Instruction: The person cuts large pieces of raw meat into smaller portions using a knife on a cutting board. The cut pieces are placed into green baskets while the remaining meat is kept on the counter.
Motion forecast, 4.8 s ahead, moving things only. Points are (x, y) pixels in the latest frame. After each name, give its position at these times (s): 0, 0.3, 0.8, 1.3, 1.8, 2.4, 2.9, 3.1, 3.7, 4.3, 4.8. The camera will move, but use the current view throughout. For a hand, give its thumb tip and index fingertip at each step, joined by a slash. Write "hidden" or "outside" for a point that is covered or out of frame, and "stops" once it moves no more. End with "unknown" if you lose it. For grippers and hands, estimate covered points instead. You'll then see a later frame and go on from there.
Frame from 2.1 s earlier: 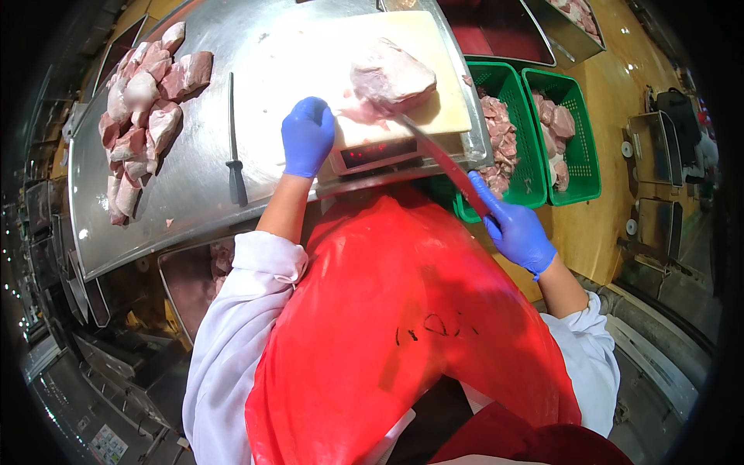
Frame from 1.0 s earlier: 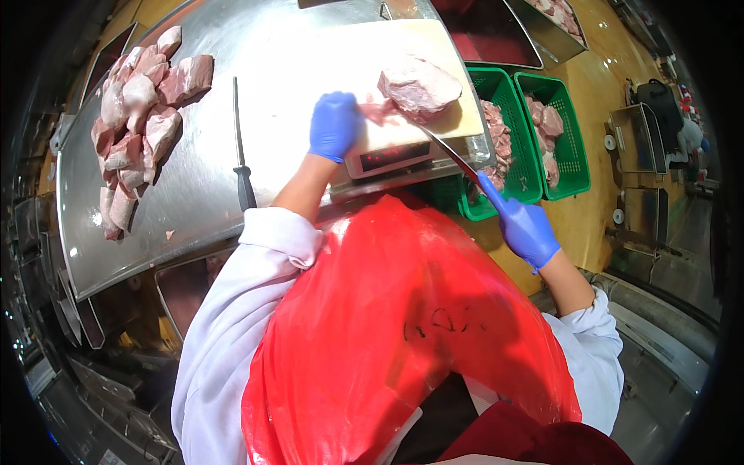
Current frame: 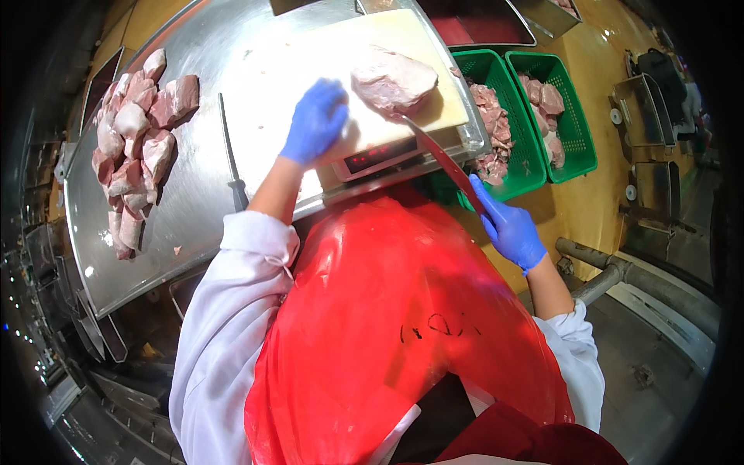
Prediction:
large butcher knife: (456, 174) (485, 184) (509, 188) (544, 183) (493, 119) (443, 40) (395, 153) (432, 197) (368, 76) (388, 114) (386, 130)
left hand: (344, 110)/(341, 92) (372, 147)/(367, 136) (335, 111)/(332, 108) (493, 30)/(484, 28) (375, 33)/(385, 35) (338, 113)/(344, 95) (308, 86)/(314, 84) (363, 103)/(351, 95) (352, 113)/(348, 111) (365, 106)/(360, 98) (359, 110)/(353, 107)
right hand: (487, 216)/(475, 176) (494, 226)/(503, 186) (507, 225)/(525, 189) (529, 209)/(555, 180) (471, 151)/(485, 126) (430, 58)/(440, 40) (417, 202)/(411, 163) (440, 236)/(447, 197) (373, 114)/(381, 67) (395, 147)/(399, 91) (424, 185)/(399, 130)

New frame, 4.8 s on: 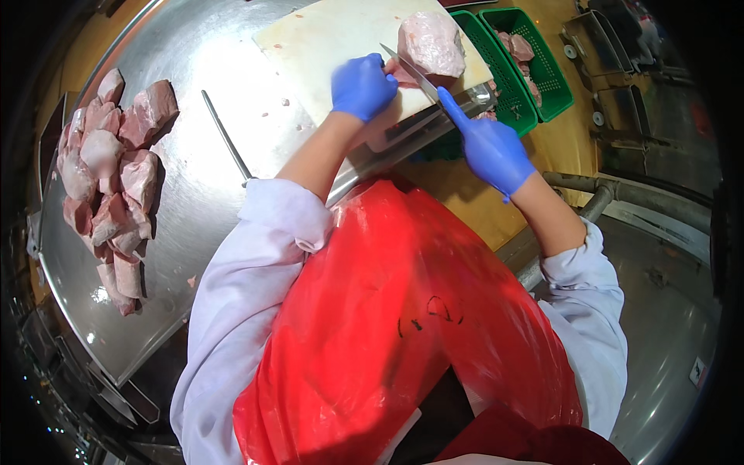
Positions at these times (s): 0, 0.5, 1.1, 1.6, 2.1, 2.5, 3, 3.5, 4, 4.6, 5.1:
large butcher knife: (430, 92) (512, 145) (432, 50) (472, 123) (502, 72) (504, 78) (513, 93) (528, 103) (440, 46) (520, 76) (515, 90)
rounded pork chunk with fat cap: (430, 48) (436, 51) (436, 51) (436, 51) (436, 51) (436, 51) (436, 51) (436, 51) (399, 54) (395, 46) (299, 71)
small meat trimming: (398, 73) (367, 55) hidden hidden hidden hidden hidden hidden hidden hidden hidden
left hand: (390, 75)/(379, 74) (377, 54)/(369, 53) outside (353, 49)/(341, 33) (415, 80)/(399, 81) (406, 91)/(401, 90) (481, 26)/(479, 15) (337, 7)/(307, 20) (347, 39)/(358, 34) (412, 32)/(393, 9) (278, 66)/(262, 59)
right hand: (475, 139)/(445, 90) (519, 179)/(525, 150) (454, 94)/(459, 58) (498, 150)/(493, 125) (502, 109)/(515, 73) (503, 114)/(517, 78) (508, 126)/(526, 95) (513, 128)/(534, 101) (435, 63)/(438, 39) (508, 83)/(513, 73) (501, 109)/(506, 90)

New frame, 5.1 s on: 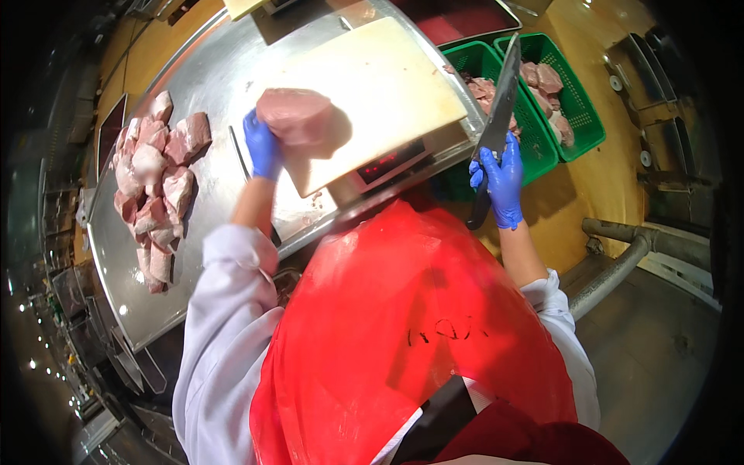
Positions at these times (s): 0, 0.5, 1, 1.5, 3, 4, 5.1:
large butcher knife: (498, 126) (396, 77) (393, 121) (376, 184) (342, 126) (497, 158) (484, 115)
rounded pork chunk with fat cap: (295, 117) (367, 111) (347, 117) (344, 121) (351, 111) (355, 130) (377, 100)
left hand: (272, 116)/(263, 108) (340, 119)/(327, 94) (330, 134)/(326, 102) (237, 150)/(232, 133) (306, 155)/(304, 153) (374, 62)/(373, 42) (378, 128)/(331, 84)
right hand: (479, 149)/(489, 126) (391, 100)/(392, 80) (396, 155)/(402, 108) (393, 220)/(391, 182) (355, 156)/(352, 112) (479, 179)/(516, 136) (482, 143)/(496, 103)

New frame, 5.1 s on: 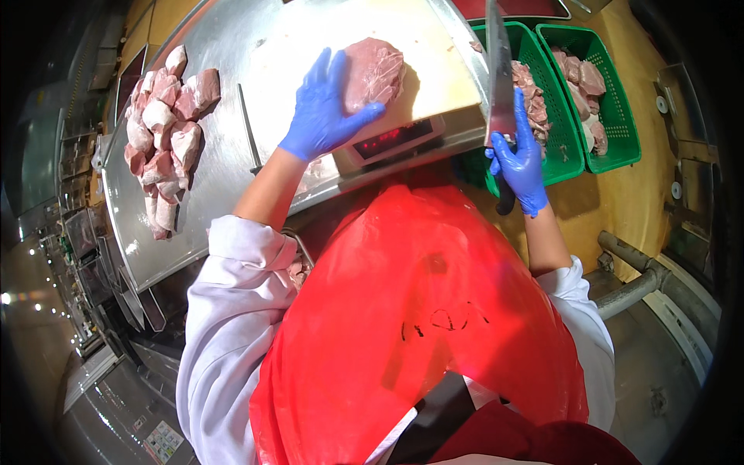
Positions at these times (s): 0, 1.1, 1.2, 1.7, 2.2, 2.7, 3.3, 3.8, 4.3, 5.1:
large butcher knife: (501, 105) (419, 172) (401, 135) (358, 175) (495, 207) (570, 231) (586, 159) (503, 94) (453, 106) (554, 123)
rounded pork chunk with fat cap: (371, 76) (357, 82) (364, 79) (370, 78) (396, 72) (405, 33) hidden hidden hidden hidden
oblong pork chunk with skin: (186, 144) (186, 144) (186, 144) (186, 144) (186, 144) (186, 144) (186, 144) (190, 134) (211, 140) (347, 66)
small meat trimming: hidden hidden hidden (326, 93) (483, 53) hidden hidden hidden hidden hidden
left hand: (374, 105)/(329, 53) (345, 103)/(332, 87) (341, 99)/(336, 90) (315, 90)/(314, 86) (415, 90)/(400, 38) (363, 21)/(408, 14) (361, 97)/(361, 65) (207, 131)/(181, 135) (227, 148)/(199, 131) (360, 90)/(339, 42)
right hand: (493, 137)/(518, 94) (416, 213)/(435, 169) (394, 165)/(419, 118) (372, 214)/(371, 164) (469, 233)/(517, 204) (551, 246)/(586, 232) (569, 176)/(599, 161) (483, 115)/(522, 78) (434, 137)/(471, 93) (532, 149)/(574, 119)

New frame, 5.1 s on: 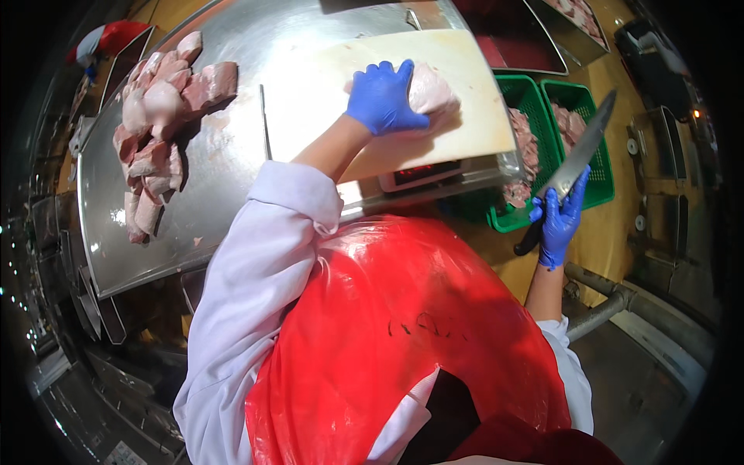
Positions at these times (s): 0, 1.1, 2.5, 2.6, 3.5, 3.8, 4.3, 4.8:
large butcher knife: (570, 172) (514, 114) (409, 101) (412, 70) (450, 163) (455, 197) (390, 108) (510, 141)
oblong pork chunk with skin: (416, 93) (431, 101) (424, 92) (434, 91) (432, 95) (423, 97) (443, 107) (443, 107)
pink strip of meat: hidden hidden hidden hidden (388, 102) (364, 102) (347, 111) (246, 283)
left hand: (416, 118)/(403, 67) (384, 105)/(386, 91) (380, 121)/(386, 106) (381, 122)/(385, 109) (376, 111)/(378, 98) (346, 110)/(348, 99) (331, 124)/(330, 112) (227, 277)/(208, 265)
right hand: (550, 191)/(584, 170) (501, 137)/(518, 113) (412, 113)/(430, 71) (409, 84)/(420, 55) (484, 216)/(458, 171) (456, 241)/(467, 202) (406, 163)/(403, 113) (513, 162)/(515, 120)

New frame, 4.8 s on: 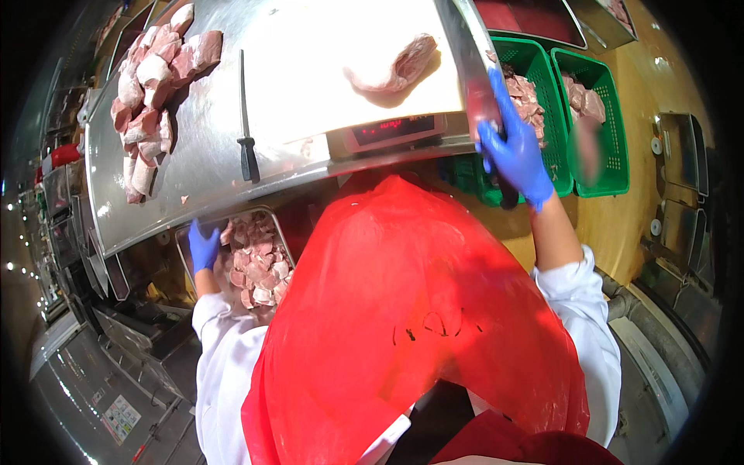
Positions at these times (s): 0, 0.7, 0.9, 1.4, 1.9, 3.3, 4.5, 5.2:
large butcher knife: (481, 99) (439, 9) (446, 29) (404, 86) (480, 110) (494, 153) (392, 61) (434, 24)
oblong pork chunk with skin: (389, 63) (408, 52) (402, 53) (420, 53) (412, 54) (418, 53) (418, 53) (411, 52)
left hand: (211, 228)/(194, 216) (359, 71)/(358, 65) (315, 58)/(316, 43) (283, 64)/(269, 49) (390, 72)/(375, 75) (302, 55)/(300, 54) (302, 32)/(288, 11) (386, 60)/(380, 54)
right hand: (483, 124)/(489, 74) outside (441, 28)/outside (436, 136)/(415, 85) (488, 159)/(494, 110) (528, 198)/(516, 156) (414, 108)/(404, 57) (436, 39)/outside

